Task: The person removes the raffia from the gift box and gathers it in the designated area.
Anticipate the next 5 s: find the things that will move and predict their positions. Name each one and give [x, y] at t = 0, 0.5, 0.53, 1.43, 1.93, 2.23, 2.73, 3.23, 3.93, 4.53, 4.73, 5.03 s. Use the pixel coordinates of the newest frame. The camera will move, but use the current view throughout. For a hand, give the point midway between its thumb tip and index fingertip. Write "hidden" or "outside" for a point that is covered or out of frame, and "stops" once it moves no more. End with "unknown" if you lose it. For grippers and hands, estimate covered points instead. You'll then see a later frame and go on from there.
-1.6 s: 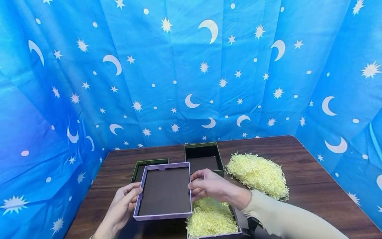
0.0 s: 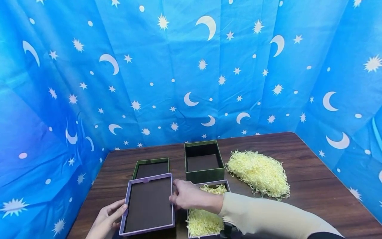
purple box lid: [149, 205] [146, 210] [145, 211] [143, 215] [144, 216] [144, 217] [144, 219] [144, 219] [137, 207] stops
left hand: [131, 202] [129, 208] [129, 209] [127, 212] [129, 215] [130, 217] [129, 218] [128, 218] [129, 206] [148, 193] [155, 191] [163, 189]
right hand: [173, 192] [171, 200] [170, 200] [168, 205] [169, 208] [170, 210] [169, 211] [164, 201] [164, 193] [180, 185] [185, 183] [190, 186]

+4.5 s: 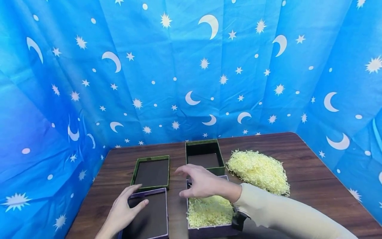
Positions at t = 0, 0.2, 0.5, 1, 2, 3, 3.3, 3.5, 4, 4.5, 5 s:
left hand: [148, 191] [156, 188] [164, 187] [175, 185] [190, 189] [194, 193] stops
right hand: [180, 183] [185, 182] [190, 184] [196, 189] [202, 200] [201, 211] [202, 213] [202, 214] [206, 217] [210, 216] [212, 213]

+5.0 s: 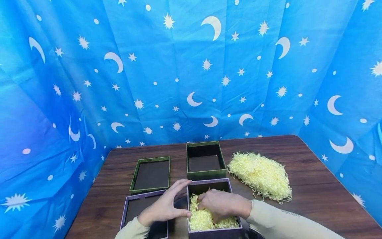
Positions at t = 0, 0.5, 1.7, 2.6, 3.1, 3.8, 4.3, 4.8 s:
bunch of yellow raffia: [205, 217] [207, 217] [207, 214] [208, 209] [209, 206] [210, 204] [214, 200] [217, 198]
right hand: [212, 216] [212, 213] [214, 208] [214, 197] [215, 193] [217, 188] [220, 185] [225, 182]

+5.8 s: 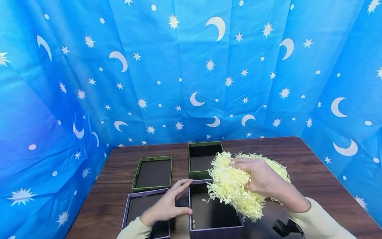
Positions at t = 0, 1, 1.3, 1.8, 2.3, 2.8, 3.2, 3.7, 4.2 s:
bunch of yellow raffia: [234, 187] [254, 193] [260, 196] [266, 203] [270, 207] [274, 210] [277, 213] stops
right hand: [245, 172] [266, 180] [271, 182] [275, 188] [280, 193] [286, 199] [288, 204] [285, 208] [282, 210]

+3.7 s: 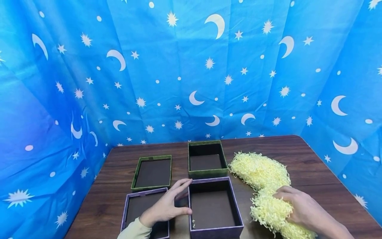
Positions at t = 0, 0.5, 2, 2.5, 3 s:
right hand: [285, 207] [283, 209] [276, 212] [275, 211] unknown

